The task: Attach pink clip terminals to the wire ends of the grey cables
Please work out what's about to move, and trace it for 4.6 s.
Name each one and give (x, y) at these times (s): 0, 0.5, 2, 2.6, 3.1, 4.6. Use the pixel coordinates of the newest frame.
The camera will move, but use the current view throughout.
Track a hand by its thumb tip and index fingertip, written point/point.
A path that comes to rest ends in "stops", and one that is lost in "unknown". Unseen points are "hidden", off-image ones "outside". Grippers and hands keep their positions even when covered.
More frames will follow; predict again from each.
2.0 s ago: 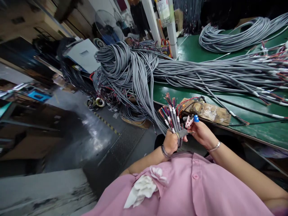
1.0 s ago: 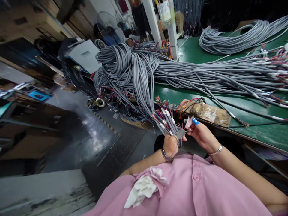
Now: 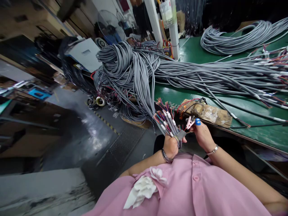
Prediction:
bundle of grey cables: (171, 128) (173, 128) (172, 131) (171, 131) (173, 131) (177, 133)
left hand: (183, 132)/(185, 140) (185, 133)/(186, 139) (184, 137)/(184, 141) (183, 136)/(183, 139) (183, 137)/(183, 143) (188, 142)/(185, 145)
right hand: (197, 120)/(190, 125) (196, 118)/(187, 122) (185, 135)/(188, 137) (185, 135)/(187, 137) (185, 134)/(186, 136) (189, 131)/(190, 134)

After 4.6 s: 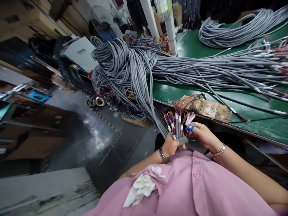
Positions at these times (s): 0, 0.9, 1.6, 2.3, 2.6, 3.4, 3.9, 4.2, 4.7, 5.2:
bundle of grey cables: (177, 130) (174, 121) (174, 125) (172, 122) (172, 121) (174, 122) (169, 126) (170, 123) (172, 121) (170, 125)
left hand: (188, 139)/(185, 142) (185, 129)/(183, 133) (186, 134)/(184, 135) (185, 129)/(184, 131) (184, 129)/(184, 133) (186, 131)/(184, 132) (183, 133)/(182, 136) (183, 129)/(183, 131) (184, 127)/(183, 131) (182, 130)/(182, 133)
right hand: (189, 127)/(190, 130) (197, 114)/(187, 121) (196, 114)/(188, 120) (193, 117)/(189, 122) (192, 116)/(190, 121) (194, 117)/(191, 119) (196, 115)/(191, 122) (192, 118)/(189, 120) (195, 113)/(188, 117) (198, 114)/(190, 120)

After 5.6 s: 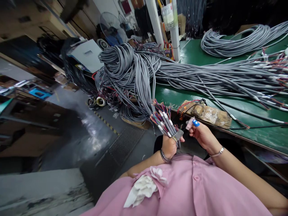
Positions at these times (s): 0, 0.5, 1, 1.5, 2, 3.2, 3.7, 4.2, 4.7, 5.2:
bundle of grey cables: (169, 128) (171, 127) (173, 128) (173, 132) stops
left hand: (182, 131)/(181, 134) (184, 131)/(183, 135) (184, 133)/(184, 137) (184, 138)/(184, 144) (184, 137)/(183, 140) (183, 138)/(182, 142) (183, 138)/(183, 143) (184, 138)/(184, 143) (185, 138)/(184, 143) (185, 139)/(184, 140)
right hand: (193, 121)/(191, 125) (195, 119)/(189, 122) (199, 119)/(190, 123) (186, 137)/(185, 135) (186, 138)/(187, 137) (198, 131)/(198, 131) (185, 139)/(187, 139) stops

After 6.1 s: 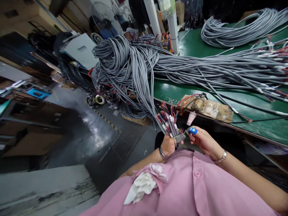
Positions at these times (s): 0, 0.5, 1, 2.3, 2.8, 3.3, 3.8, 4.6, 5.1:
bundle of grey cables: (172, 129) (171, 127) (173, 121) (173, 122) (173, 125) (177, 128) (172, 127) (158, 129) (159, 120)
single grey cable: hidden hidden hidden hidden hidden hidden (196, 132) (189, 135) hidden
left hand: (185, 135)/(182, 140) (183, 132)/(183, 137) (186, 127)/(185, 132) (185, 129)/(185, 135) (185, 131)/(185, 133) (189, 136)/(188, 137) (184, 134)/(185, 137) (166, 131)/(171, 133) (161, 121)/(172, 124)
right hand: (190, 130)/(190, 134) (190, 133)/(191, 136) (193, 116)/(190, 123) (200, 113)/(189, 119) (202, 120)/(195, 124) (192, 135)/(189, 131) (194, 138)/(194, 136) (189, 138)/(188, 136) (178, 139)/(179, 137)

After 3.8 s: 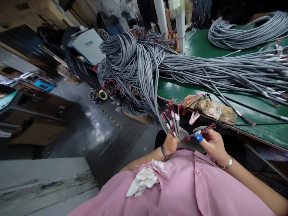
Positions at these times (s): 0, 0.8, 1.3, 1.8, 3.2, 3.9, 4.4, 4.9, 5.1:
bundle of grey cables: (175, 125) (161, 127) (163, 118) (169, 115) (135, 125) (173, 128) (179, 132) (175, 127) (172, 125)
single grey cable: (198, 132) (191, 134) hidden hidden (183, 137) (185, 136) hidden hidden hidden
left hand: (186, 133)/(187, 136) (169, 129)/(174, 131) (164, 119)/(175, 123) (174, 118)/(178, 127) (144, 128)/(149, 127) (188, 137)/(188, 138) (192, 142)/(188, 145) (188, 135)/(186, 138) (185, 131)/(183, 134)
right hand: (196, 137)/(196, 136) (191, 137)/(190, 135) (181, 138)/(181, 136) (181, 139)/(183, 139) (189, 139)/(187, 138) (180, 147)/(183, 149) (190, 136)/(189, 137) (188, 132)/(188, 135) (188, 133)/(188, 135)

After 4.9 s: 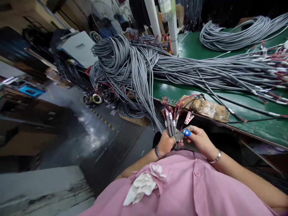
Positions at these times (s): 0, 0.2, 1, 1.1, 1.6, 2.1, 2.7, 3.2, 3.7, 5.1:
bundle of grey cables: (171, 128) (168, 126) (176, 131) (172, 129) (171, 129) (165, 127) (170, 128) (166, 129) (165, 126) (174, 122)
left hand: (184, 135)/(182, 138) (181, 132)/(180, 135) (186, 141)/(184, 142) (184, 138)/(182, 139) (184, 137)/(181, 139) (180, 133)/(179, 134) (184, 135)/(182, 138) (182, 134)/(181, 137) (181, 132)/(179, 138) (184, 134)/(182, 136)
right hand: (184, 132)/(184, 135) (184, 133)/(185, 135) (185, 132)/(186, 135) (189, 128)/(187, 134) (184, 133)/(185, 136) (185, 134)/(186, 137) (187, 132)/(188, 134) (186, 132)/(187, 134) (197, 121)/(192, 127) (197, 113)/(187, 117)

